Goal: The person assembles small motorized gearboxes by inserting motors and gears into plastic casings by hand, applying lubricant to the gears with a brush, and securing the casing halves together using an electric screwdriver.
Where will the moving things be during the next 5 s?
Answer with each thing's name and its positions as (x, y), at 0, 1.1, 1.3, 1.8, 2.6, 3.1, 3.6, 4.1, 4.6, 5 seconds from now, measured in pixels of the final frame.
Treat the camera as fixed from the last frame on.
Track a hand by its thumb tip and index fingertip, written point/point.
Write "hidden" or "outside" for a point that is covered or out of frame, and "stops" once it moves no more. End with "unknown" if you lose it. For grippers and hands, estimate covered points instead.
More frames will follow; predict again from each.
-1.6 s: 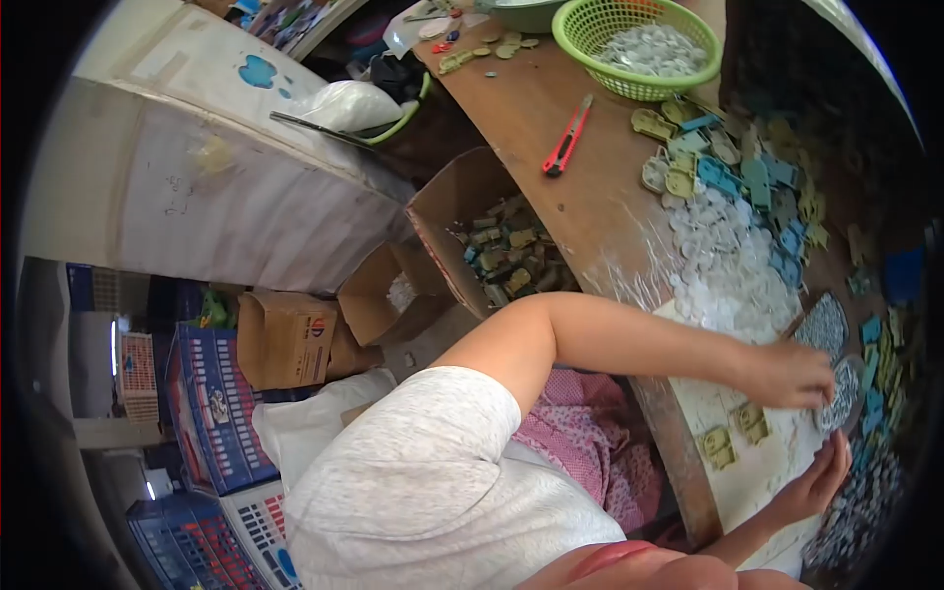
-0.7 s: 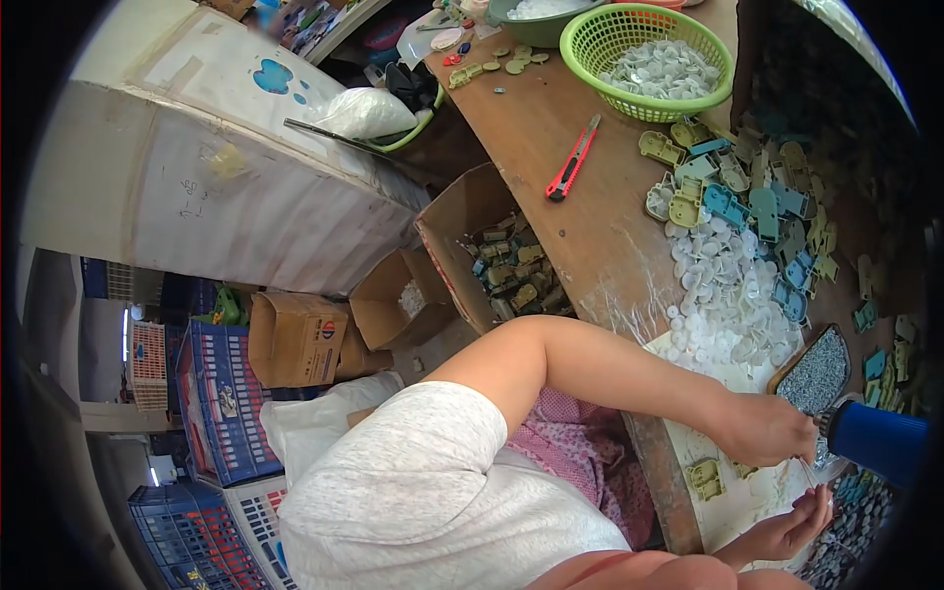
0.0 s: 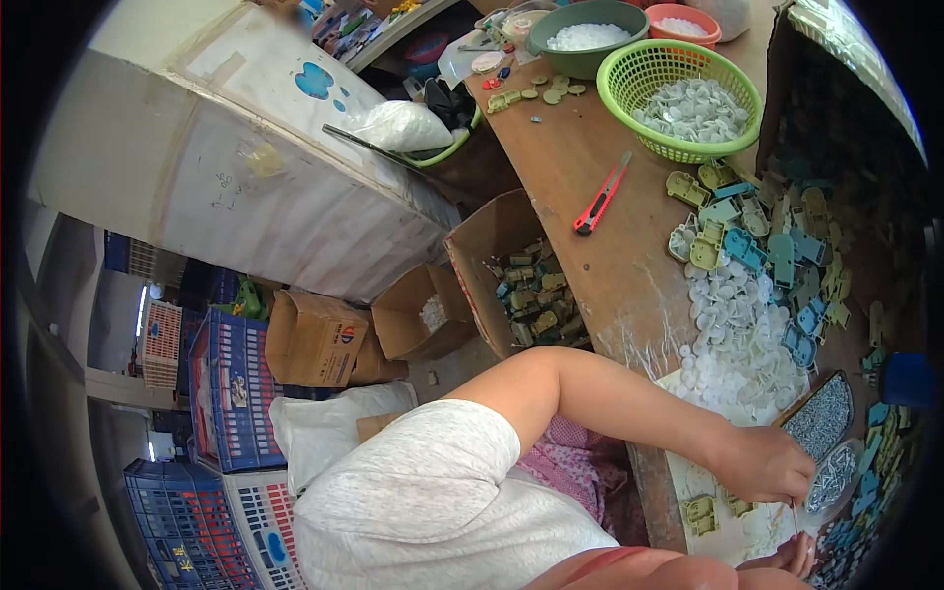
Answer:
small grey motor with red and white wires: hidden hidden hidden hidden (791, 489) (746, 513) stops
left hand: (778, 509)/(783, 504) (775, 513)/(779, 510) (778, 515)/(782, 510) (776, 512)/(791, 502) (784, 491)/(804, 482) (736, 515)/(748, 512) (741, 512)/(750, 510) (754, 502)/(760, 506) (758, 494)/(765, 500) (757, 507)/(759, 493)
right hand: (795, 541)/(806, 534) (794, 549)/(806, 535) (793, 552)/(810, 541) (808, 546)/(818, 540) (811, 544)/(812, 551) (797, 518)/(801, 521) (833, 568)/(839, 563) (820, 556)/(830, 546) unknown

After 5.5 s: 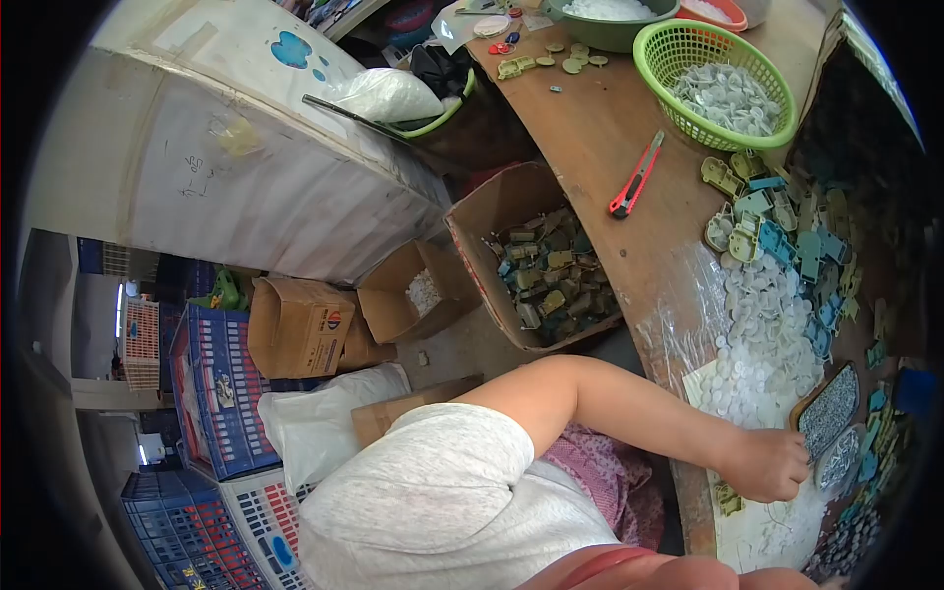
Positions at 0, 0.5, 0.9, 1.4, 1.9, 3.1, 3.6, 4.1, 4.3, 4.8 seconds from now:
small white plastic gear: hidden hidden hidden hidden hidden (761, 568) (751, 560) (738, 537) (733, 539) (728, 500)
left hand: (769, 499)/(767, 488) (766, 499)/(768, 488) (773, 526)/(784, 519) (743, 516)/(765, 505) (732, 515)/(752, 510) (755, 422)/(767, 418) (750, 435)/(759, 430) (728, 503)/(734, 496) (730, 500)/(737, 496) (713, 493)/(729, 490)

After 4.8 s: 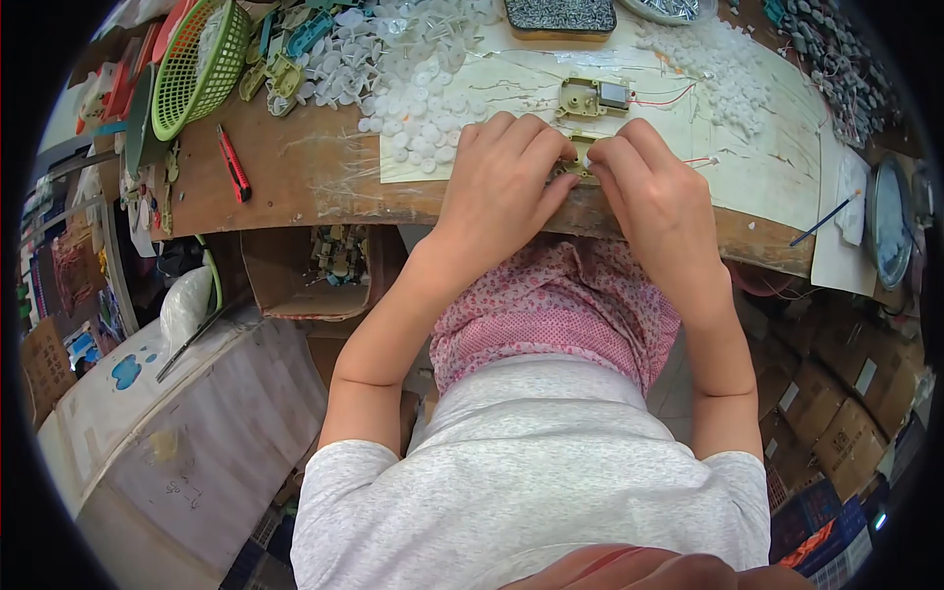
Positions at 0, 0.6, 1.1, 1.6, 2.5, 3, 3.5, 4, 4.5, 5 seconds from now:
small white plastic gear: hidden hidden (715, 118) (666, 125) (569, 90) hidden hidden hidden hidden hidden
large white gear with shaft: hidden hidden hidden hidden hidden (448, 33) (578, 54) (582, 97) stops
large white gear with shaft: hidden hidden hidden hidden hidden hidden hidden (468, 58) (586, 126) (577, 154)
left hand: (566, 180)/(563, 158) (484, 118)/(480, 96) (524, 108)/(520, 97) (596, 95)/(586, 90) (565, 115)/(555, 94) (431, 53)/(416, 37) (454, 55)/(452, 43) (459, 70)/(454, 67) (576, 147)/(558, 134) (557, 178)/(544, 162)
right hand: (606, 166)/(606, 159) (622, 191)/(613, 167) (724, 123)/(724, 112) (673, 132)/(684, 117) (605, 106)/(597, 93) (498, 47)/(478, 36) (581, 59)/(587, 48) (592, 105)/(577, 82) (603, 143)/(590, 105) (596, 174)/(582, 148)

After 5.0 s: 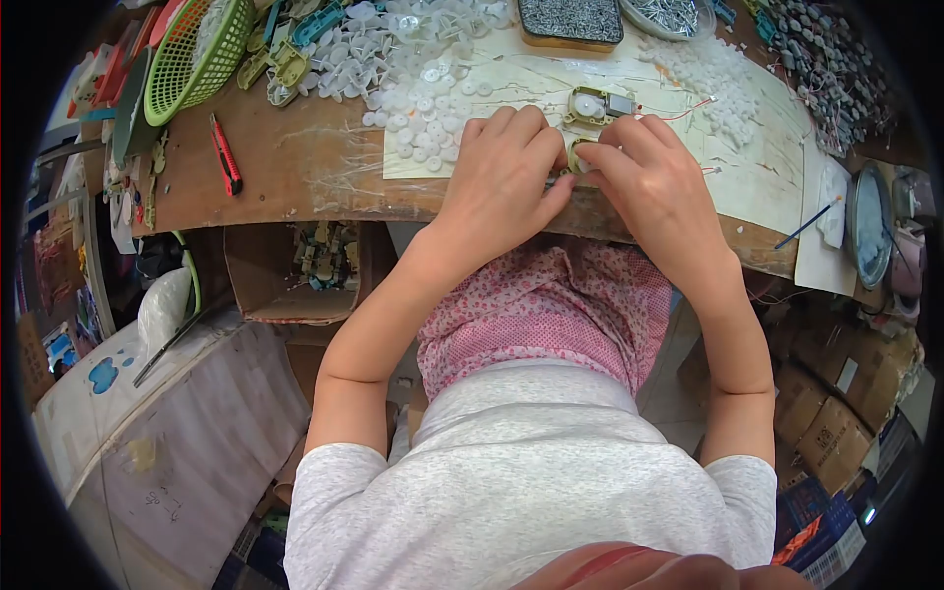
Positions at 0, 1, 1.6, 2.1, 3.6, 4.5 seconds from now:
thin blue-handled brush: (807, 224) (820, 229) (888, 258) hidden (691, 158) (645, 207)
left hand: (562, 180)/(552, 163) (578, 116)/(585, 100) (537, 100)/(545, 91) (529, 109)/(542, 88) (567, 129)/(555, 113) (570, 182)/(556, 163)
right hand: (602, 177)/(590, 151) (815, 245)/(818, 231) (879, 289)/(885, 284) (881, 301)/(881, 293) (729, 198)/(724, 183) (696, 289)/(692, 279)

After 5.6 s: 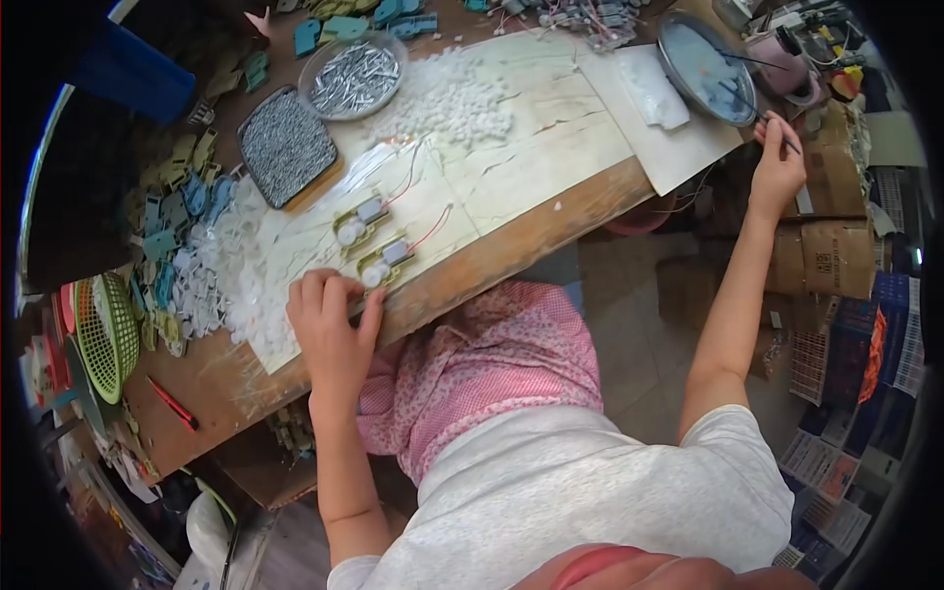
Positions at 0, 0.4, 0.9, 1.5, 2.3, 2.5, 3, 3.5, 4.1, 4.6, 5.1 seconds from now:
thin blue-handled brush: (752, 109) (662, 142) (459, 239) (444, 287) (441, 293) (497, 280) (640, 108) (622, 132) stops
left hand: (375, 295)/(355, 295) (374, 293)/(354, 293) (375, 296)/(352, 294) (375, 295)/(352, 293) (376, 295)/(353, 295) (375, 296)/(352, 296) (356, 310)/(334, 322) unknown
right hand: (775, 121)/(770, 115) (789, 154)/(779, 140) (528, 219)/(515, 213) (508, 299)/(491, 300) (507, 309)/(492, 307) (583, 318)/(576, 313) (644, 153)/(629, 128) (371, 439)/(356, 437) (598, 114)/(606, 113) (512, 55)/(528, 56) outside

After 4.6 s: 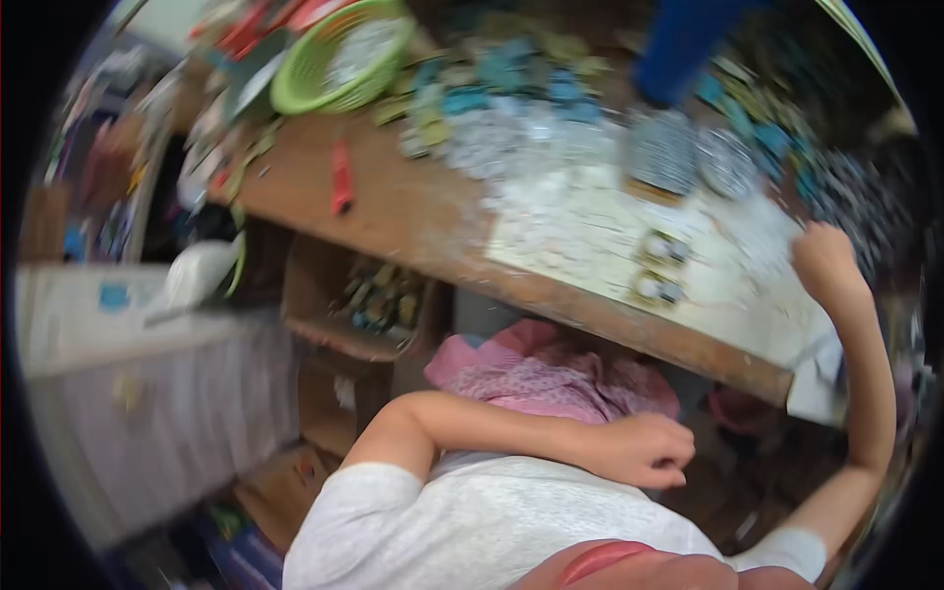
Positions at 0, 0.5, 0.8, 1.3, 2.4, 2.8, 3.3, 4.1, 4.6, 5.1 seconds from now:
olive-grey plastic casing cover: hidden hidden hidden hidden (657, 228) (663, 239) (685, 290) (673, 291) (677, 286) (662, 286)
teal plastic casing cover: hidden hidden hidden hidden (607, 213) (612, 223) (653, 259) (637, 257) (638, 260) (634, 319)
left hand: (673, 485)/(660, 468) (737, 518)/(792, 477) (702, 571)/(740, 567) (641, 372)/(665, 375) (648, 246)/(649, 207) (647, 238)/(642, 207) (680, 276)/(677, 251) (665, 275)/(667, 248) (669, 279)/(669, 252) (613, 306)/(655, 295)
right hand: (805, 253)/(811, 262) (870, 166)/(882, 170) (847, 211)/(854, 199) (578, 78)/(551, 59) (694, 232)/(701, 192) (739, 322)/(752, 302) (702, 306)/(705, 297) (692, 304)/(695, 293) (694, 319)/(707, 291) (674, 308)/(682, 277)

